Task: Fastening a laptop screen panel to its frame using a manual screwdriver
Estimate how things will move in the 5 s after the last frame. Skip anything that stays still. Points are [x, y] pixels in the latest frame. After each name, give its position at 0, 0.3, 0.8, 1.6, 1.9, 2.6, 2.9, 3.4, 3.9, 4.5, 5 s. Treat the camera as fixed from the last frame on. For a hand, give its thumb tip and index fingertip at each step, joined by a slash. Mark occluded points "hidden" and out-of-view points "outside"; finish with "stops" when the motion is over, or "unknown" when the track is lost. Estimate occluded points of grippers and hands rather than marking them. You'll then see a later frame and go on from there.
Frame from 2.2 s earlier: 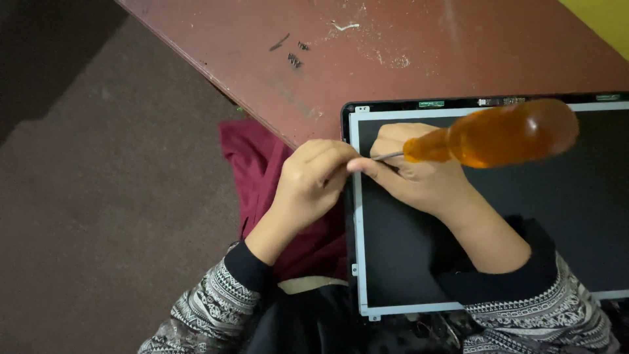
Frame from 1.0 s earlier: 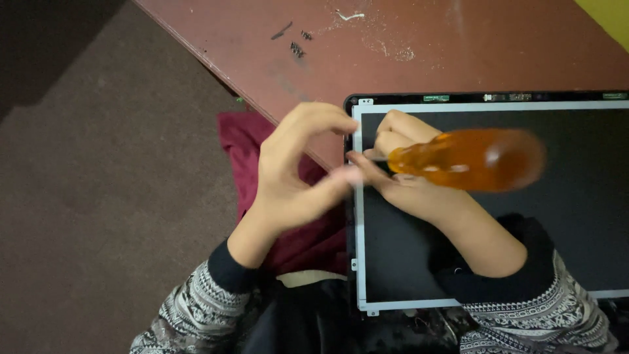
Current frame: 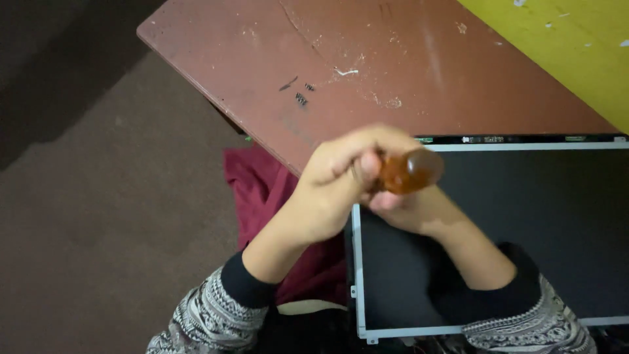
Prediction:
orange-handled screwdriver: [398, 174] [438, 199] [408, 170] [409, 142] [403, 146] [410, 173] [410, 199] [430, 182] [424, 160] [436, 141] [506, 105]
small black screw: hidden hidden hidden hidden hidden hidden hidden hidden hidden [298, 63] [348, 146]
left hand: [378, 162]/[420, 153] [434, 166]/[456, 160] [415, 131]/[436, 146] [387, 169]/[404, 169] [380, 141]/[404, 177] [394, 154]/[419, 185] [405, 155]/[391, 198] [353, 130]/[357, 137] [297, 82]/[307, 88] [293, 68]/[293, 73] [337, 147]/[341, 145]
right hand: [382, 201]/[357, 186] [458, 202]/[465, 144] [482, 165]/[411, 141] [415, 151]/[432, 92] [474, 121]/[416, 102] [401, 174]/[455, 182] [378, 171]/[458, 218] [451, 178]/[461, 154] [417, 165]/[440, 112] [410, 152]/[445, 101] [416, 139]/[396, 154]

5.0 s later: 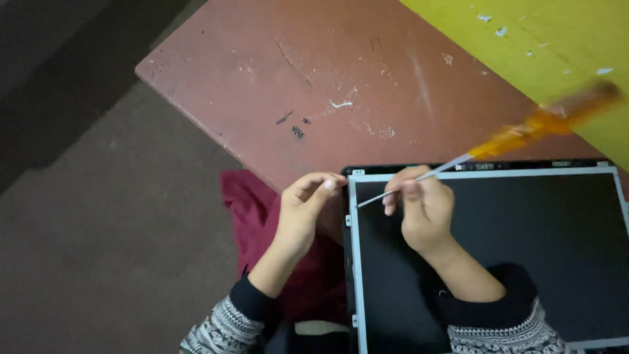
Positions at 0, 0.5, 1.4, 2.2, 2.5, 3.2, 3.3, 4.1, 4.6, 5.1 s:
orange-handled screwdriver: [491, 148] [495, 196] [503, 161] [502, 174] [497, 177] [504, 171] [500, 165] [474, 152] [414, 113] [440, 135]
small black screw: [343, 181] [351, 175] [363, 170] [361, 176] [361, 177] [365, 170] stops
left hand: [333, 182]/[337, 180] [342, 172]/[348, 174] [337, 174]/[340, 158] [360, 181]/[361, 176] [362, 182]/[360, 177] [362, 179]/[359, 169] [361, 179]/[357, 167] [340, 179]/[347, 165] [341, 180]/[348, 166] [372, 175]/[363, 170]
right hand: [409, 179]/[390, 191] [415, 179]/[393, 180] [422, 158]/[405, 166] [415, 169]/[400, 178] [412, 172]/[400, 178] [424, 165]/[410, 171] [422, 164]/[409, 171] [395, 157]/[393, 166] [368, 152]/[372, 165] [374, 150]/[398, 175]

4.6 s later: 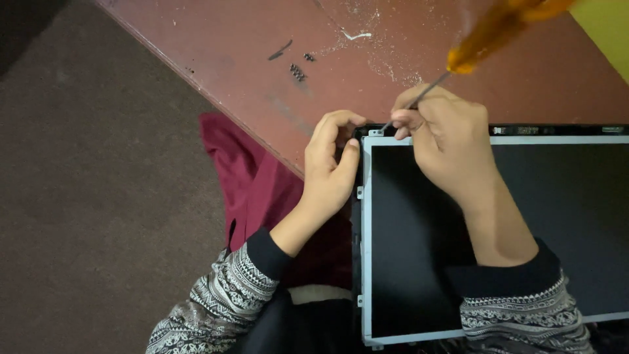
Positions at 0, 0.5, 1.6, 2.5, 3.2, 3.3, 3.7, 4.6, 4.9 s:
orange-handled screwdriver: [468, 55] [501, 90] [500, 107] [465, 84] [526, 113] [524, 94] [611, 122] [516, 125] [493, 222]
laptop screen panel in black frame: [531, 231] [531, 231] [531, 231] [531, 231] [531, 231] [531, 231] [531, 231] [520, 256] [520, 268]
small black screw: [380, 132] [378, 129] hidden hidden hidden hidden hidden [377, 131] [327, 237]
left hand: [350, 139]/[362, 122] [393, 136]/[382, 130] [364, 132]/[395, 133] [386, 123]/[383, 128] outside outside outside [376, 157]/[368, 111] [356, 208]/[344, 173]
right hand: [393, 107]/[396, 125] [403, 105]/[432, 142] [416, 120]/[406, 122] [410, 126]/[402, 113] [455, 100]/[448, 88] [524, 87]/[514, 65] outside/[628, 84] [523, 86]/[590, 143] [537, 239]/[503, 146]

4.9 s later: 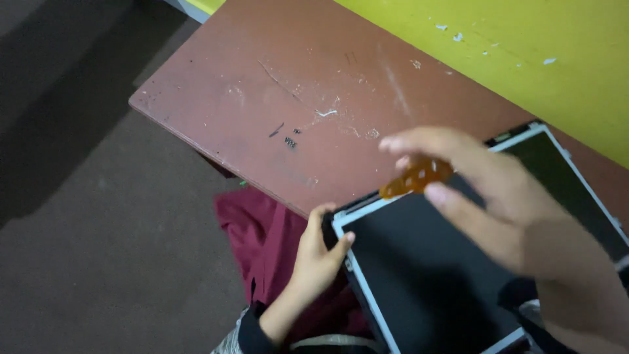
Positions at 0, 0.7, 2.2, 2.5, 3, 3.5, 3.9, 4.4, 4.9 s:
orange-handled screwdriver: [403, 184] [401, 260] [594, 171] [540, 175] [480, 157] [396, 157] [382, 158] [379, 162] [406, 167]
laptop screen panel in black frame: [484, 251] [473, 242] [467, 249] [474, 251] [484, 256] [472, 225] stops
left hand: [350, 234]/[336, 209] [352, 282]/[356, 267] [325, 261]/[337, 245] [344, 274]/[336, 279] [401, 346]/[397, 339] [360, 262]/[366, 253] [357, 257]/[365, 254] [356, 255]/[365, 254] [311, 207]/[316, 207]
right hand: [428, 187]/[392, 142] [408, 264]/[447, 254] [594, 217]/[588, 208] [537, 204]/[537, 193] [494, 178]/[500, 165] [423, 170]/[433, 160] [411, 169]/[415, 160] [410, 171]/[413, 162] [452, 171]/[446, 169]

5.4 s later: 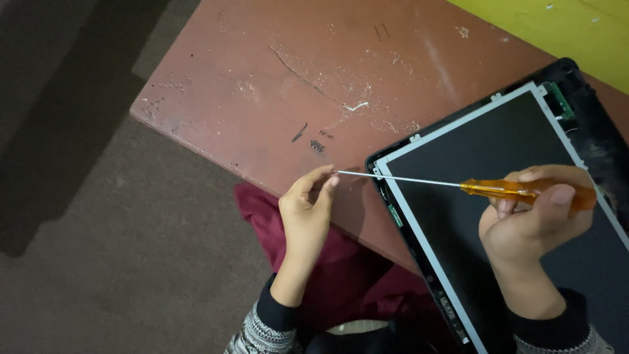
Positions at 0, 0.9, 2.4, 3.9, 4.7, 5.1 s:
orange-handled screwdriver: [474, 187] [499, 196] [502, 139] [445, 162] [459, 195] [473, 209]
small black screw: [334, 171] [346, 195] [379, 182] hidden hidden hidden
left hand: [334, 179]/[332, 170] [345, 193]/[348, 192] [350, 180]/[355, 154] [377, 177]/[385, 176] [384, 177]/[382, 164] [382, 175]/[388, 175]
right hand: [560, 188]/[523, 181] [557, 195]/[543, 199] [404, 158]/[398, 172] [387, 172]/[386, 170] [383, 167]/[416, 187] [396, 177]/[389, 169]

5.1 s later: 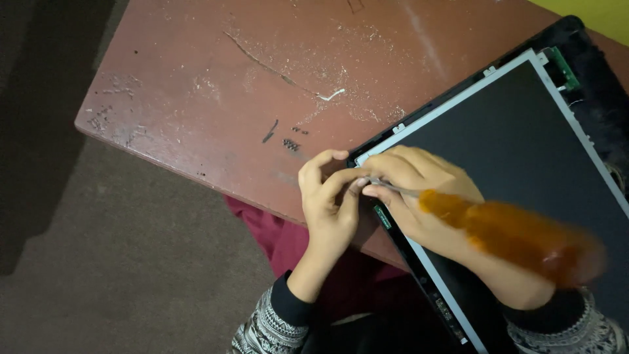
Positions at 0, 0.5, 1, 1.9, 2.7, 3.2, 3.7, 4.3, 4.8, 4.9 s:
orange-handled screwdriver: [462, 214] [449, 197] [462, 138] [330, 116] [380, 145] [447, 184] [516, 81] [436, 123] [470, 149] [463, 155]
laptop screen panel in black frame: [531, 210] [531, 210] [531, 210] [531, 210] [531, 210] [531, 234] [509, 242] [520, 256] [523, 262] [523, 262]
small black screw: hidden hidden hidden hidden hidden [365, 196] [344, 300] stops
small black screw: hidden hidden hidden hidden hidden hidden [307, 127] [310, 128] [320, 181] [314, 201]
left hand: [361, 175]/[367, 174] [370, 180]/[365, 172] [361, 175]/[371, 153] [353, 167]/[362, 169] [330, 182]/[311, 148] [376, 187]/[351, 148] [362, 275]/[326, 251] [366, 285]/[330, 263] [306, 219]/[308, 206] [311, 209]/[300, 187]
right hand: [373, 182]/[366, 173] [372, 168]/[389, 187] [384, 170]/[373, 171] [543, 166]/[547, 120] unknown

